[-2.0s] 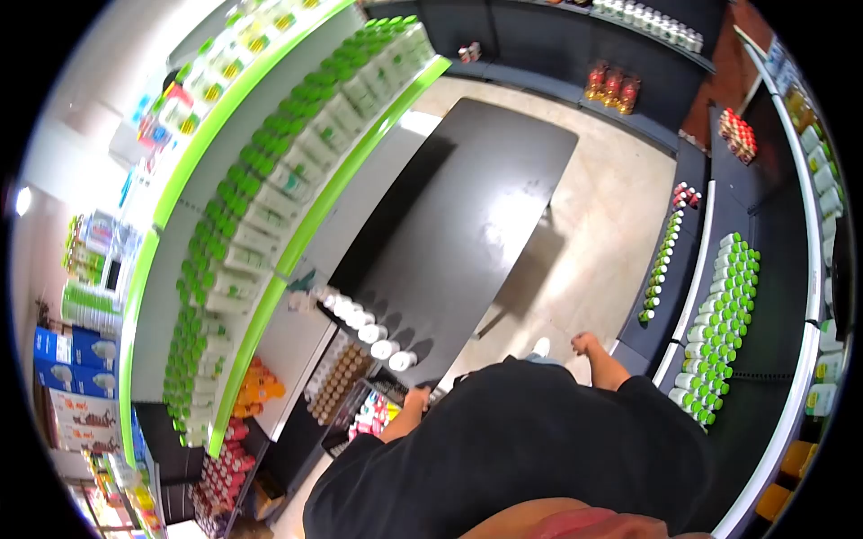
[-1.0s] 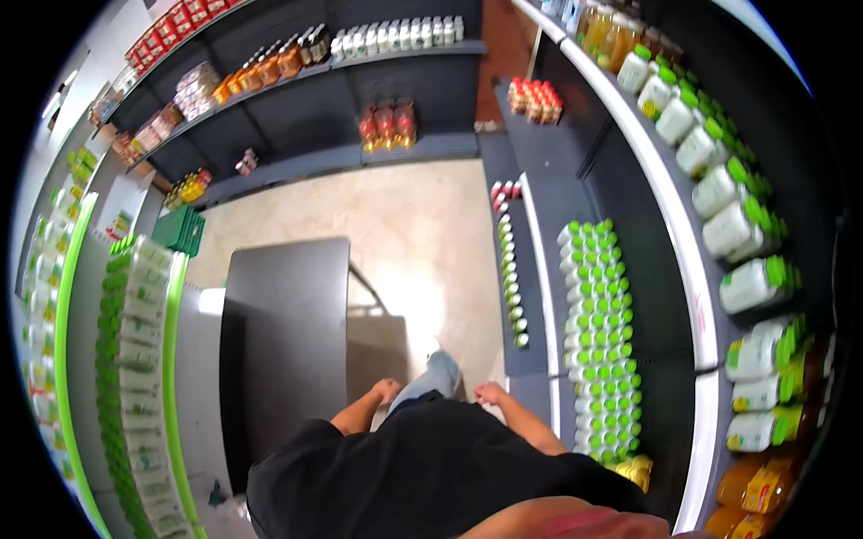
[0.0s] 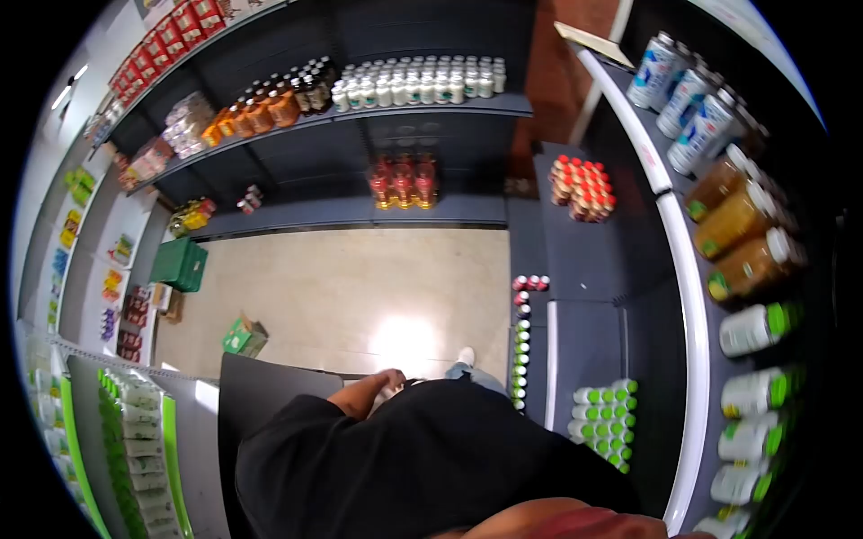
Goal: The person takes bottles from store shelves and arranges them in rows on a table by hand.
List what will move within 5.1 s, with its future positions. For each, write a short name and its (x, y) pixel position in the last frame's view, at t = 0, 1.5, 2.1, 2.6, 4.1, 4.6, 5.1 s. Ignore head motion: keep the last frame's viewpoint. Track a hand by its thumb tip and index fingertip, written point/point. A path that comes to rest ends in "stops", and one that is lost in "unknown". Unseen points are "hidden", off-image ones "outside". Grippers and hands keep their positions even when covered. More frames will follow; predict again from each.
small white bottle with teal label: (499, 81) (499, 81) (500, 77) (502, 81) (417, 224) (372, 285) (392, 344)
left hand: (407, 383)/(408, 382) (443, 186)/(443, 191) (419, 204)/(418, 205) (489, 86)/(490, 83) (428, 216)/(423, 228) (381, 280)/(385, 287) (389, 335)/(397, 339)
right hand: (511, 419)/(512, 419) (485, 184)/(483, 184) (490, 73)/(498, 69) (494, 76)/(500, 72) (427, 216)/(416, 228) (376, 270)/(369, 291) (378, 330)/(386, 347)

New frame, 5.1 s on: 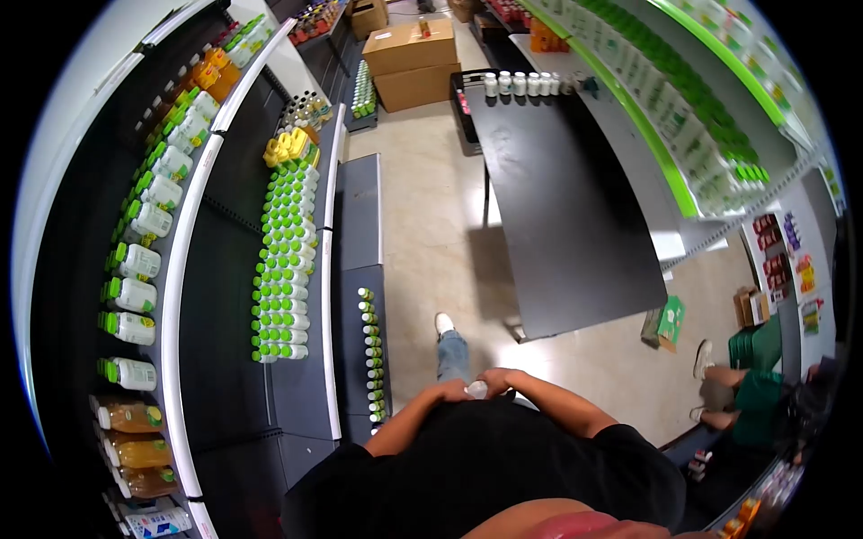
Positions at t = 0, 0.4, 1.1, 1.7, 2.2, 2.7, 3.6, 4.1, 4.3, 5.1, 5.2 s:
small white bottle with teal label: (475, 391) (437, 305) (422, 148) (434, 75) (455, 40) (467, 49) hidden hidden hidden hidden hidden
left hand: (475, 401)/(469, 397) (445, 325)/(445, 328) (428, 172)/(420, 180) (442, 107)/(436, 111) (467, 71)/(463, 73) (476, 74)/(474, 73) (499, 210)/(496, 209) (445, 307)/(451, 309) (464, 353)/(467, 353) (430, 480)/(431, 475) (440, 487)/(441, 481)
right hand: (486, 403)/(477, 387) (456, 330)/(447, 317) (431, 188)/(430, 181) (435, 119)/(442, 114) (459, 80)/(462, 83) (446, 210)/(451, 211) (374, 272)/(374, 270) (401, 293)/(405, 293) (358, 395)/(360, 396) (354, 516)/(358, 515) outside

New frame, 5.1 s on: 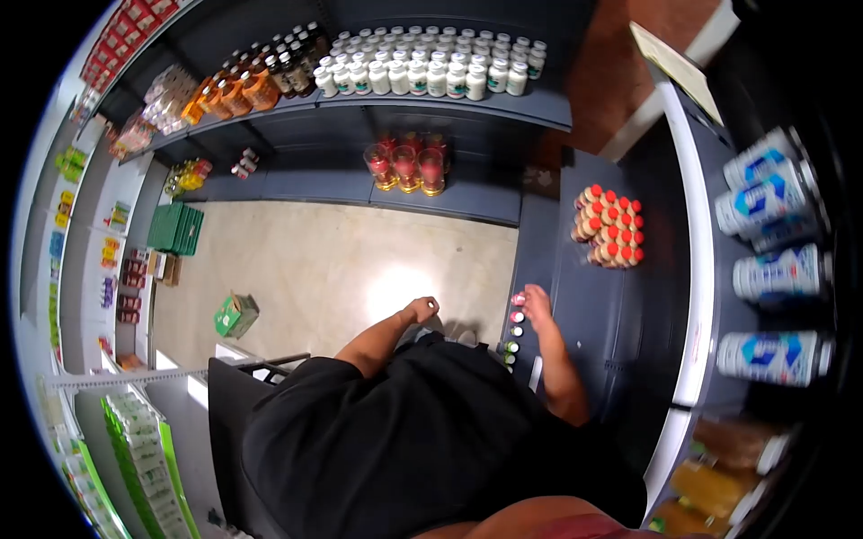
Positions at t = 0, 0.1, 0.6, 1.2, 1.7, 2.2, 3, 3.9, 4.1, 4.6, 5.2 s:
small white bottle with teal label: (476, 85) (476, 85) (476, 85) (477, 82) (476, 80) (481, 93) (397, 248) (375, 403) (356, 445) (391, 484) (366, 530)
left hand: (436, 311)/(435, 314) (432, 296)/(431, 300) (391, 237)/(396, 237) (424, 189)/(425, 193) (467, 74)/(464, 63) (478, 80)/(477, 66) (383, 248)/(381, 255) (370, 422)/(376, 423) (349, 461)/(355, 464) (383, 505)/(390, 501) outside
right hand: (528, 286)/(525, 286) (528, 243)/(525, 242) (450, 230)/(446, 229) (465, 82)/(480, 66) (466, 83)/(480, 68) (466, 94)/(477, 82) (404, 250)/(394, 252) (379, 404)/(372, 415) (360, 442)/(355, 451) (390, 490)/(390, 494) outside

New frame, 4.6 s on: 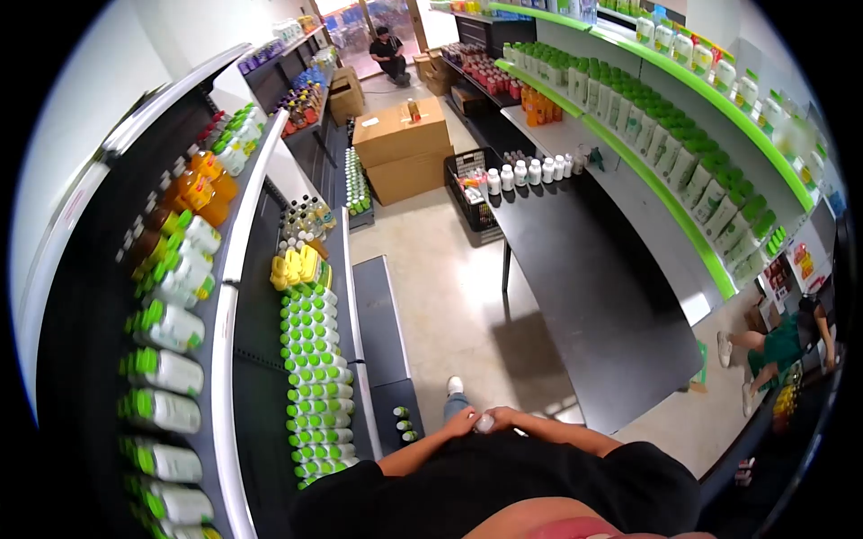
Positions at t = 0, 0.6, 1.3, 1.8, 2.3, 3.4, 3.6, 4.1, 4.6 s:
small white bottle with teal label: (484, 422) (476, 341) (528, 246) (562, 196) (581, 181) (592, 177) stops
left hand: (482, 410)/(476, 411) (473, 327)/(468, 328) (533, 231)/(531, 224) (558, 180)/(559, 176) (576, 165)/(575, 162) (525, 206)/(537, 205) (522, 210)/(536, 210) (523, 245)/(539, 237) (531, 279)/(549, 263)
right hand: (485, 435)/(481, 419) (468, 341)/(473, 329) (523, 240)/(533, 231) (557, 186)/(563, 181) (578, 177)/(586, 175) (520, 240)/(529, 240) (475, 322)/(476, 327) (402, 295)/(398, 297) (422, 357)/(423, 359)

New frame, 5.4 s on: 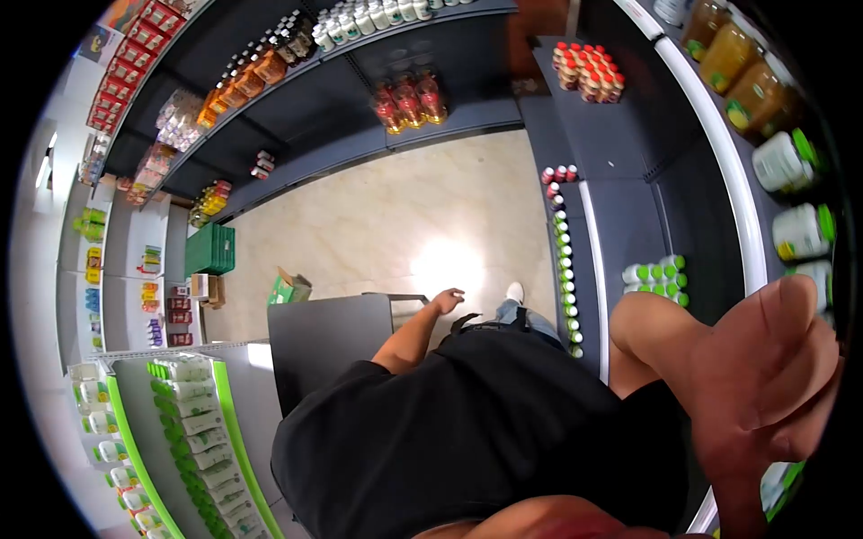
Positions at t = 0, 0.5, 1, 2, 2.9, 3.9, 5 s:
small white bottle with teal label: hidden hidden outside outside outside (349, 86) (381, 211)
left hand: (462, 299)/(462, 292) (425, 271)/(428, 277) (420, 148)/(422, 150) (427, 8)/(415, 7) (426, 14)/(408, 14) (388, 129)/(387, 141) (417, 245)/(426, 254)
right hand: (741, 501)/(767, 442) outside outside (420, 8)/outside (419, 23)/(412, 14) (400, 133)/(402, 140) (418, 235)/(422, 250)

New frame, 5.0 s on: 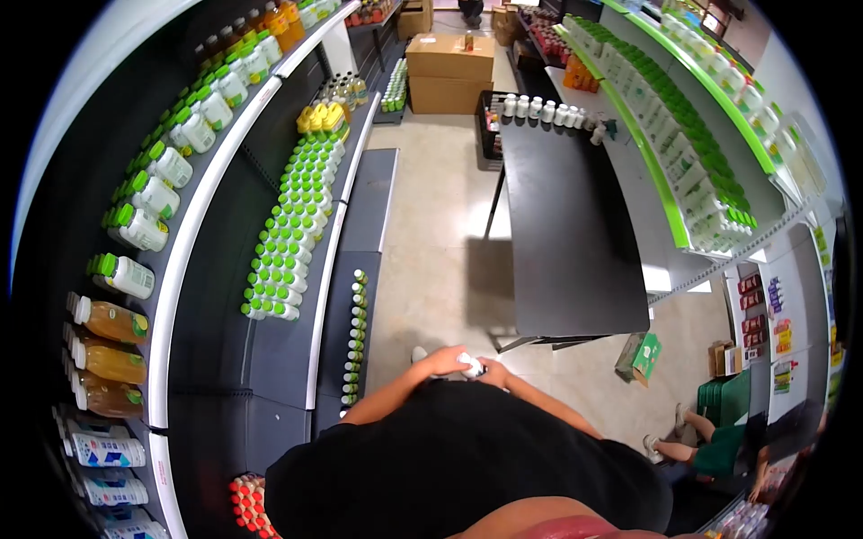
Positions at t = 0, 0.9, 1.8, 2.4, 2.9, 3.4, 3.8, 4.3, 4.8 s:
small white bottle with teal label: (471, 365) (413, 253) (449, 135) (506, 116) (564, 118) (586, 128) (589, 133) stops
left hand: (469, 366)/(463, 358) (411, 260)/(404, 257) (449, 138)/(448, 135) (509, 111)/(508, 111) (563, 108)/(563, 108) (561, 120)/(564, 122) (529, 127)/(530, 131) (523, 130)/(520, 132) (515, 131)/(518, 132)
right hand: (470, 381)/(470, 367) (420, 277)/(418, 266) (448, 147)/(451, 140) (503, 116)/(512, 114) (562, 115)/(570, 116) (584, 117)/(593, 122) (585, 118)/(594, 127) (505, 153)/(503, 158) (448, 180)/(446, 183)

